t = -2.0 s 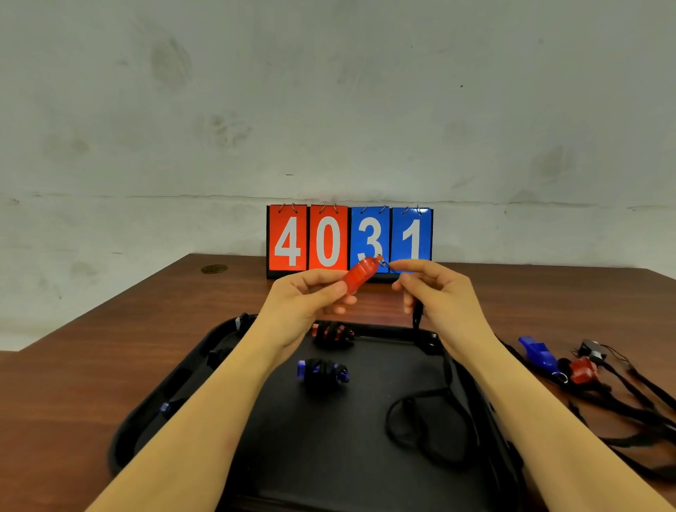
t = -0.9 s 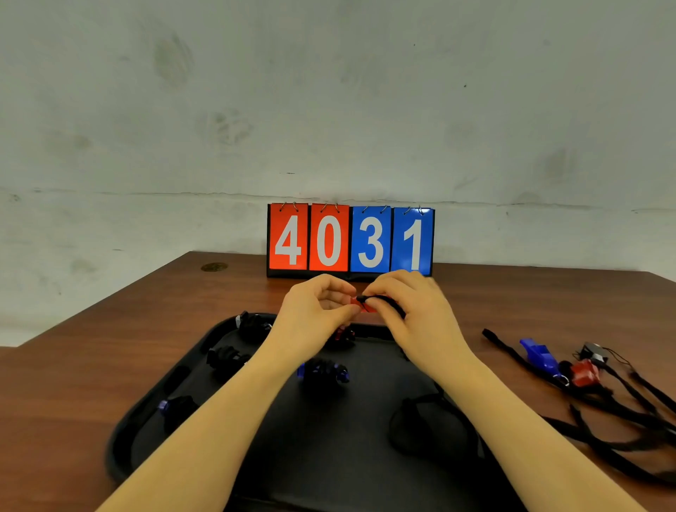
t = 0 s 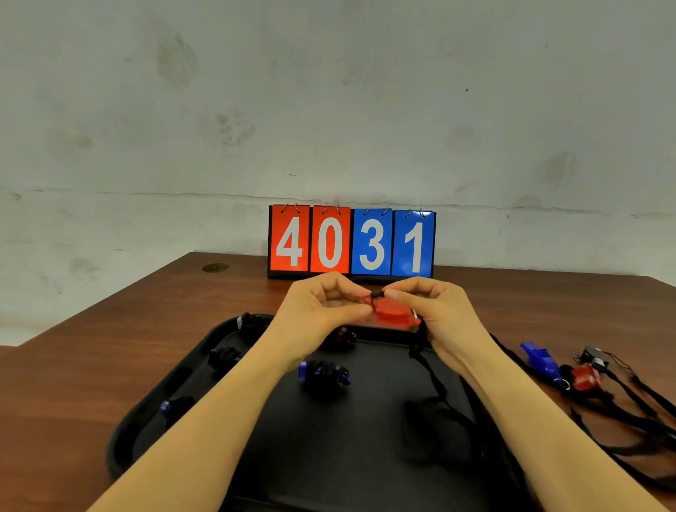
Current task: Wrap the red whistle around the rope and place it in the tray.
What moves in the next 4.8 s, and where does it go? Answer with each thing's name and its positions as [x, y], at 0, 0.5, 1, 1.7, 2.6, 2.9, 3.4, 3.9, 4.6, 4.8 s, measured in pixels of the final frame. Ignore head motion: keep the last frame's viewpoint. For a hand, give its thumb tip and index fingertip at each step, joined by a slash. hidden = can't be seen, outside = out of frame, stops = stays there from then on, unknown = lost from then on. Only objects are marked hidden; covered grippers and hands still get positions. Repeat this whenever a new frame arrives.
red plastic whistle: [391, 311] [363, 277] [353, 290] [378, 322] [359, 283] [350, 288] [364, 297] [385, 317] [367, 287] [356, 288]
black lanyard rope: [435, 385] [414, 392] [419, 399] [429, 391] [417, 386] [423, 369] [371, 287] [376, 308] [387, 350] [362, 309]
left hand: [368, 310]/[371, 297] [344, 288]/[341, 274] [336, 289]/[333, 280] [360, 312]/[366, 302] [338, 282]/[338, 272] [331, 285]/[333, 275] [343, 290]/[349, 280] [364, 307]/[369, 295] [345, 286]/[343, 275] [335, 283]/[336, 274]
right hand: [384, 293]/[381, 290] [360, 313]/[353, 316] [363, 314]/[363, 315] [384, 293]/[376, 291] [361, 316]/[349, 313] [359, 321]/[348, 322] [380, 288]/[371, 280] [390, 287]/[385, 281] [363, 311]/[360, 334] [364, 312]/[353, 321]

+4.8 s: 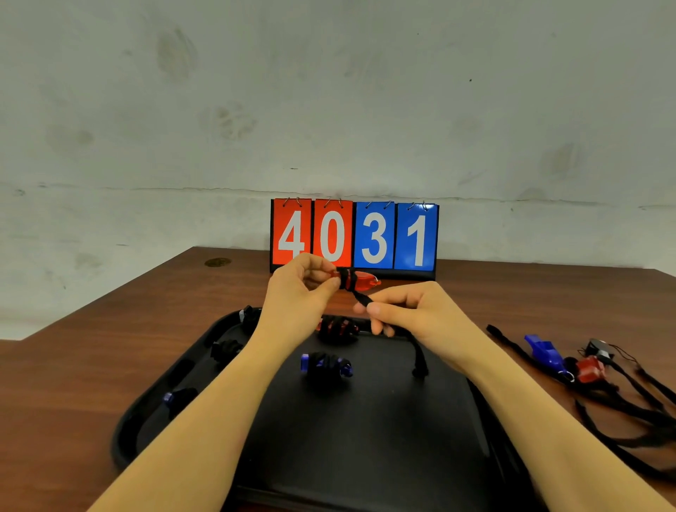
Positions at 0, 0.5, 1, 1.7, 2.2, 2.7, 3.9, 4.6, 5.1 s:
red plastic whistle: [358, 280] [370, 297] [383, 300] [367, 280] [356, 288] [368, 297] [370, 278] [371, 284] [363, 296]
black lanyard rope: [364, 301] [364, 294] [373, 296] [361, 287] [350, 288] [364, 296] [367, 278] [365, 286] [358, 299]
left hand: [337, 275]/[338, 266] [348, 288]/[355, 279] [358, 291]/[365, 279] [342, 277]/[343, 271] [335, 281]/[338, 273] [348, 289]/[352, 279] [352, 285]/[354, 271] [369, 293]/[373, 264] [370, 305]/[368, 284]
right hand: [366, 304]/[355, 313] [381, 286]/[372, 280] [390, 281]/[385, 280] [363, 302]/[354, 318] [371, 300]/[361, 289] [382, 288]/[376, 276] [386, 280]/[379, 272] [386, 281]/[378, 272] [375, 297]/[378, 294]

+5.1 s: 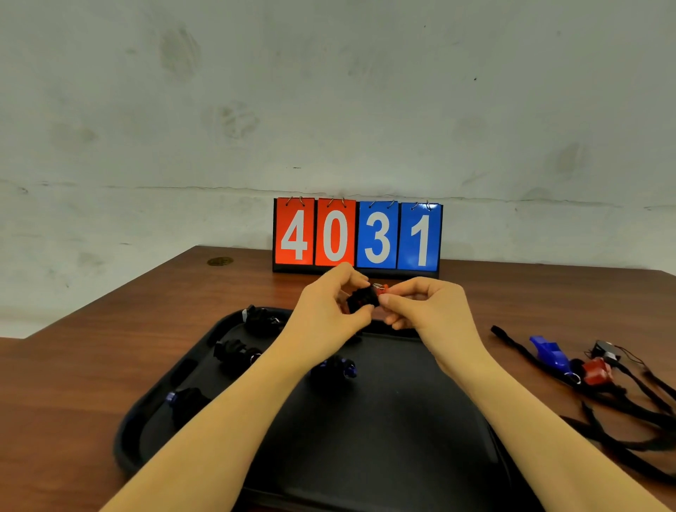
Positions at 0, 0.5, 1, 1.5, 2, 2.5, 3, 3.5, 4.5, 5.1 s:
left hand: [375, 305]/[373, 284] [371, 301]/[363, 281] [376, 304]/[366, 281] [381, 305]/[384, 283] [366, 289]/[375, 288] [366, 288]/[373, 292] [369, 293]/[378, 293] [371, 294]/[388, 289] [367, 286]/[364, 274] [370, 285]/[361, 266]
right hand: [380, 297]/[382, 294] [380, 296]/[377, 279] [385, 295]/[376, 281] [382, 294]/[374, 282] [375, 297]/[368, 282] [374, 298]/[362, 285] [372, 303]/[372, 297] [378, 306]/[381, 298] [371, 299]/[369, 291] [373, 294]/[369, 289]

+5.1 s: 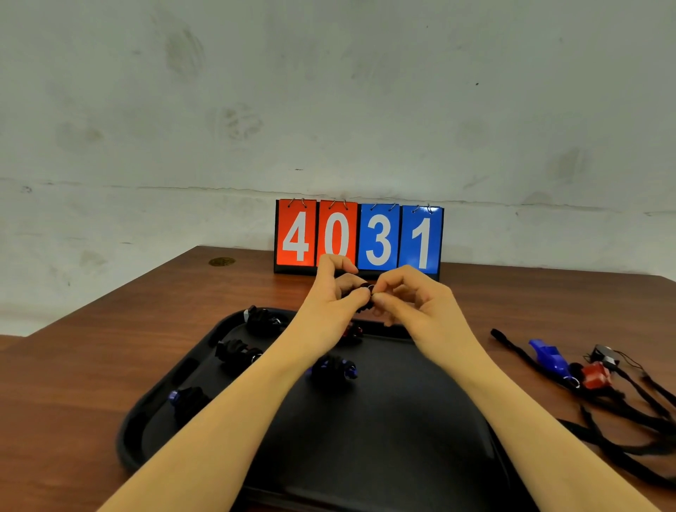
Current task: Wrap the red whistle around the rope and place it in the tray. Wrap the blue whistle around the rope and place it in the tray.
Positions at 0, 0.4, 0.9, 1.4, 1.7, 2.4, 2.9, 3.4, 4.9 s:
red plastic whistle: [364, 298] [361, 295] [358, 294] [346, 306] [319, 365] [311, 430] [310, 433] stops
black lanyard rope: [363, 302] [357, 295] [355, 294] [342, 304] [318, 364] [309, 428] [307, 432] stops
blue plastic whistle: [549, 358] [549, 358] [549, 358] [549, 358] [549, 358] [549, 358] [549, 358] [543, 350] [404, 278]
black lanyard rope: [610, 406] [610, 406] [610, 406] [610, 406] [610, 406] [610, 406] [610, 406] [610, 406] [524, 408]
left hand: [371, 287]/[363, 268] [374, 288]/[367, 271] [371, 288]/[367, 267] [359, 303]/[358, 281] [335, 368]/[334, 335] [323, 442]/[329, 402] [360, 409]/[369, 375] [518, 393]/[517, 391] [399, 289]/[396, 277]
right hand: [374, 295]/[370, 290] [372, 294]/[375, 288] [374, 292]/[373, 299] [364, 308]/[365, 323] [349, 369]/[352, 388] [334, 441]/[349, 456] [406, 409]/[398, 411] [558, 383]/[533, 372] [412, 287]/[420, 265]

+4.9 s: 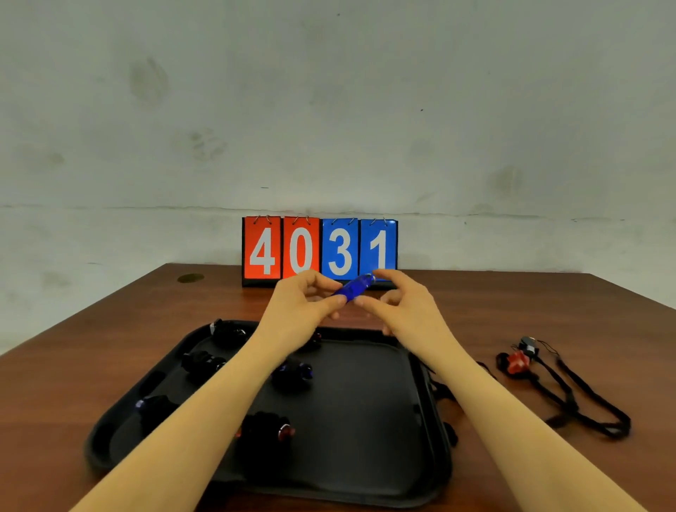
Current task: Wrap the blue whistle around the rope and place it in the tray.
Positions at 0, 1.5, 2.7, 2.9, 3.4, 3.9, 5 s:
blue plastic whistle: [355, 287] [330, 274] [356, 326] [359, 308] [333, 279] [323, 289] [346, 287]
black lanyard rope: [444, 391] [414, 354] [314, 304] [312, 298] [295, 293] [300, 292] [305, 290]
left hand: [344, 297]/[342, 286] [316, 290]/[320, 280] [333, 316]/[336, 304] [328, 311]/[331, 297] [312, 287]/[309, 276] [310, 290]/[309, 280] [318, 295]/[322, 285]
right hand: [354, 294]/[363, 275] [338, 303]/[337, 301] [346, 292]/[342, 286] [347, 291]/[344, 286] [321, 304]/[316, 305] [331, 290]/[326, 294] [342, 294]/[336, 296]

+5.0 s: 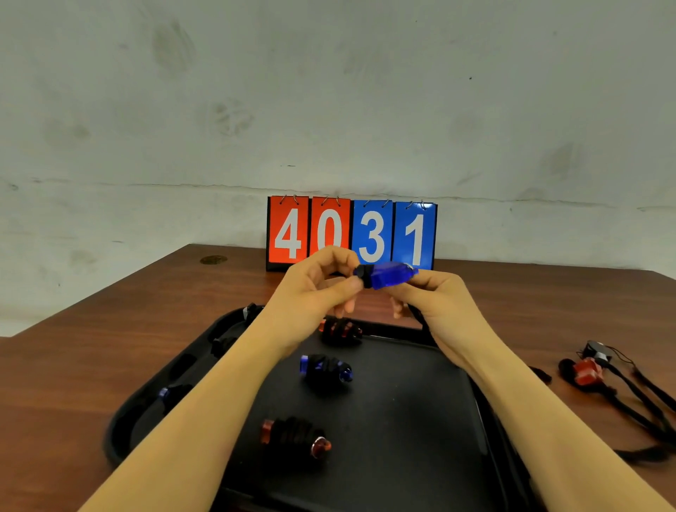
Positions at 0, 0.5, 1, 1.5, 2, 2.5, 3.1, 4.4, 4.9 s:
blue plastic whistle: [388, 276] [362, 265] [360, 284] [383, 309] [388, 284] [365, 274] [368, 296] [368, 272] [360, 279]
black lanyard rope: [364, 277] [352, 279] [350, 283] [369, 305] [369, 284] [352, 278] [358, 295] [359, 277] [350, 279]
left hand: [358, 284]/[365, 272] [341, 270]/[343, 263] [341, 281]/[344, 273] [359, 301]/[367, 294] [357, 289]/[363, 277] [342, 276]/[343, 271] [345, 290]/[350, 283] [345, 276]/[347, 269] [337, 276]/[338, 267]
right hand: [384, 283]/[379, 285] [366, 295]/[354, 290] [382, 280]/[375, 277] [389, 283]/[381, 274] [393, 285]/[385, 284] [368, 299]/[357, 300] [382, 282]/[373, 275] [369, 297]/[360, 299] [380, 283]/[375, 282]

